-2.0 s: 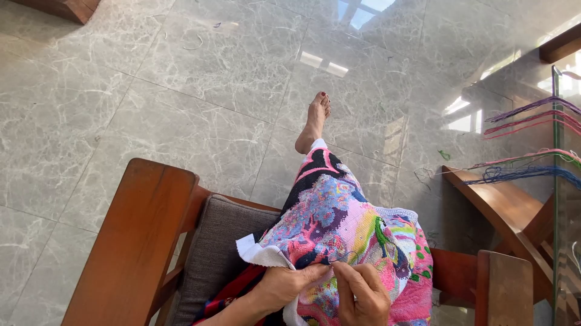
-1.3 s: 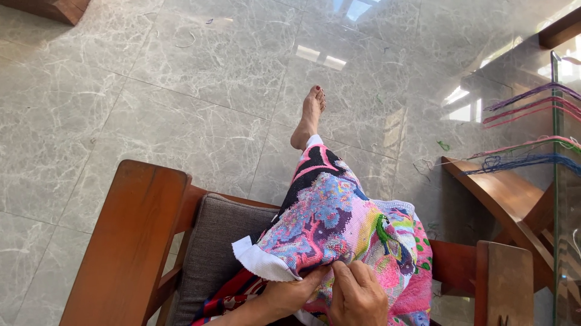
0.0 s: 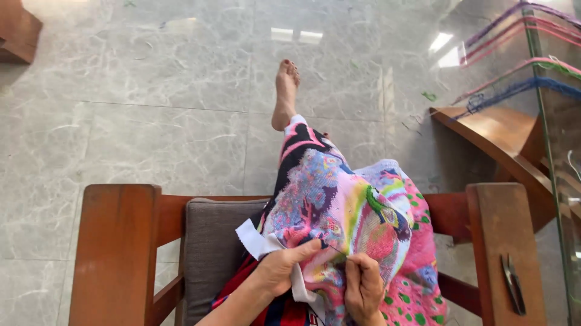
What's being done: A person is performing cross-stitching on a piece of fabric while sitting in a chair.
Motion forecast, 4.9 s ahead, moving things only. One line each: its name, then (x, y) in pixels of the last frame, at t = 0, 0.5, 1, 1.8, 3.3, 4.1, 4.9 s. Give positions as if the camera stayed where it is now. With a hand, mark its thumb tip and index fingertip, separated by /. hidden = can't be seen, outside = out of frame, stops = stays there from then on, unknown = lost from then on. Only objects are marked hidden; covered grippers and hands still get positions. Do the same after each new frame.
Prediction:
needle with blue thread: (342, 254) (322, 245) (320, 244) (327, 247) (328, 249) (338, 253) (337, 255)
left hand: (317, 243)/(317, 238) (313, 250)/(323, 246) (303, 252)/(318, 242) (328, 252)/(325, 249) (326, 249)/(323, 247) (337, 247)/(336, 249) (333, 246)/(331, 250)
right hand: (353, 265)/(352, 258) (329, 253)/(327, 245) (328, 252)/(326, 242) (332, 252)/(333, 246) (331, 254)/(331, 253) (339, 260)/(341, 258) (335, 263)/(344, 255)

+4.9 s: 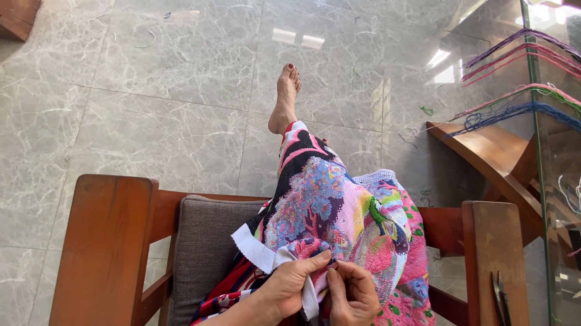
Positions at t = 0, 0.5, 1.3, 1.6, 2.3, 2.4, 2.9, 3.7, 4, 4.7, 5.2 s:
colorful cross-stitch fabric: (332, 216) (332, 216) (331, 215) (331, 215) (330, 215) (330, 215) (326, 215) (317, 218) (315, 216) (319, 214) (320, 215)
needle with blue thread: (333, 263) (334, 262) (330, 260) (330, 260) (331, 262) (331, 262) (329, 257) (317, 238) (320, 221) (315, 245) (316, 246)
left hand: (329, 253)/(327, 257) (331, 254)/(330, 251) (328, 256)/(326, 251) (329, 256)/(327, 251) (330, 259)/(325, 257) (329, 259)/(323, 257) (321, 264)/(329, 260) (305, 260)/(302, 263) (304, 259)/(310, 255) (311, 248)/(321, 244) (314, 248)/(320, 242)
right hand: (331, 271)/(341, 263) (334, 270)/(341, 263) (332, 267)/(336, 262) (333, 267)/(336, 263) (333, 266)/(337, 263) (333, 267)/(339, 264) (322, 270)/(336, 252) (318, 236)/(318, 240) (329, 212)/(327, 217) (327, 250)/(321, 240) (332, 250)/(321, 240)

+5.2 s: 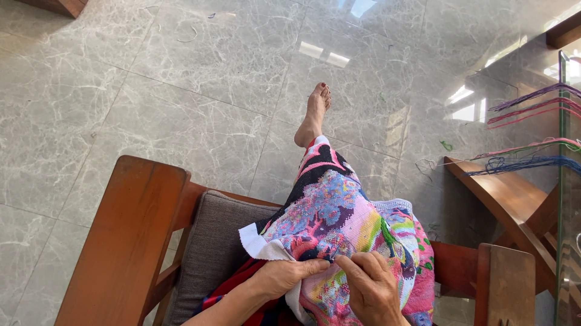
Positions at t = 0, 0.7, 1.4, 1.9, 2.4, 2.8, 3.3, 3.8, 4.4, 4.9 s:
needle with blue thread: (333, 260) (332, 262) (334, 266) (335, 268) (336, 271) (335, 273) (332, 271) (332, 269) stops
left hand: (329, 262)/(335, 256) (330, 263)/(336, 253) (310, 282)/(331, 270) (329, 268)/(330, 264) (329, 270)/(329, 268) (331, 273)/(330, 267) (327, 272)/(332, 266) (328, 271)/(330, 264) stops
right hand: (349, 266)/(339, 255) (348, 269)/(337, 259) (344, 273)/(339, 263) (339, 274)/(339, 269) (339, 276)/(340, 270) (340, 278)/(339, 275) (338, 273)/(337, 272) (338, 273)/(337, 272) (338, 274)/(337, 266) (344, 273)/(337, 265)

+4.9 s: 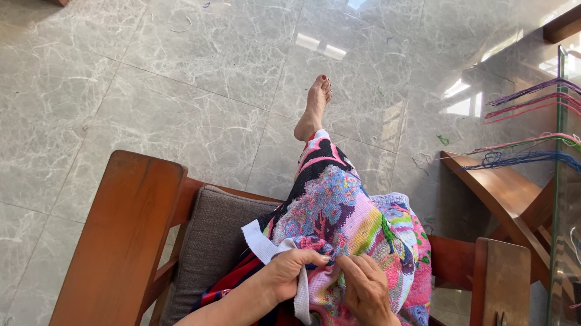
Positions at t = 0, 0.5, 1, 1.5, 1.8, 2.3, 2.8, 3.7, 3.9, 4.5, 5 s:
needle with blue thread: (334, 260) (335, 263) (328, 263) (329, 238) (360, 209) (336, 252) (336, 254) stops
left hand: (327, 261)/(330, 256) (328, 258)/(333, 259) (328, 267)/(336, 261) (329, 258)/(334, 249) (332, 256)/(334, 242) (328, 253)/(336, 253) (328, 255)/(338, 254) (328, 257)/(337, 259) (328, 259)/(333, 259) (328, 260)/(332, 259) (322, 256)/(328, 252)
right hand: (345, 268)/(338, 259) (338, 267)/(339, 267) (333, 262)/(339, 259) (338, 233)/(338, 238) (364, 206)/(364, 213) (345, 257)/(341, 248) (346, 259)/(341, 250) (345, 260)/(342, 250) (344, 260)/(340, 251) (345, 259)/(338, 252) (340, 260)/(337, 253)

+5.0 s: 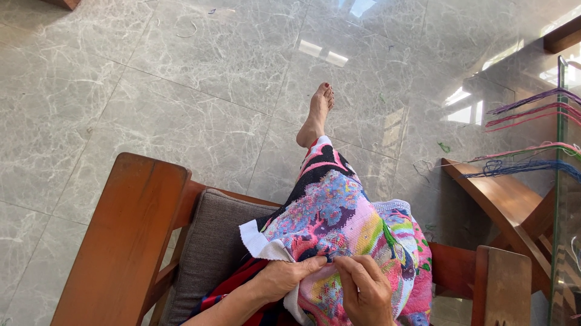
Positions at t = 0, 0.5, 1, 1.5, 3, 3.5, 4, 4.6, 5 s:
needle with blue thread: (331, 260) (331, 260) (331, 261) (330, 261) (309, 299) (314, 299) (306, 296) (329, 265) (328, 265)
left hand: (321, 261)/(328, 257) (326, 258)/(333, 254) (328, 258)/(335, 255) (325, 261)/(331, 259) (332, 288)/(321, 311) (321, 274)/(328, 274) (335, 263)/(335, 257) (319, 268)/(328, 262) (323, 268)/(331, 264)
right hand: (339, 265)/(337, 258) (340, 260)/(336, 260) (341, 262)/(337, 260) (339, 261)/(336, 259) (291, 323)/(292, 325) (315, 307)/(320, 314) (300, 313)/(315, 303) (337, 270)/(336, 257) (338, 270)/(334, 260)

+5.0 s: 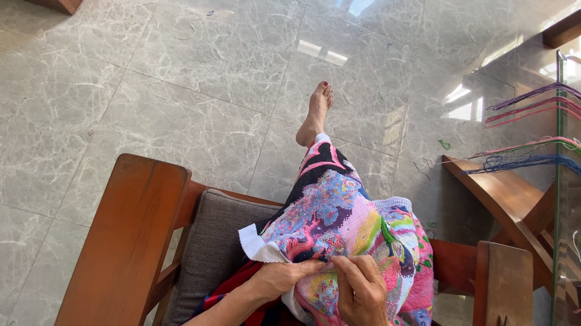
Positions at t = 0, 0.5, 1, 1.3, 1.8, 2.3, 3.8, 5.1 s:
needle with blue thread: (328, 261) (327, 258) (328, 258) (329, 259) (328, 259) (322, 263) (345, 257) (377, 265)
left hand: (323, 265)/(332, 261) (320, 262)/(321, 255) (323, 254)/(333, 247) (325, 253)/(332, 242) (326, 258)/(335, 255) (324, 271)/(331, 265) (325, 261)/(333, 255) (323, 260)/(330, 250)
right hand: (337, 266)/(334, 256) (334, 261)/(332, 254) (337, 259)/(333, 259) (338, 258)/(333, 259) (340, 259)/(338, 261) (330, 263)/(329, 260) (350, 262)/(352, 255) (390, 275)/(386, 275)

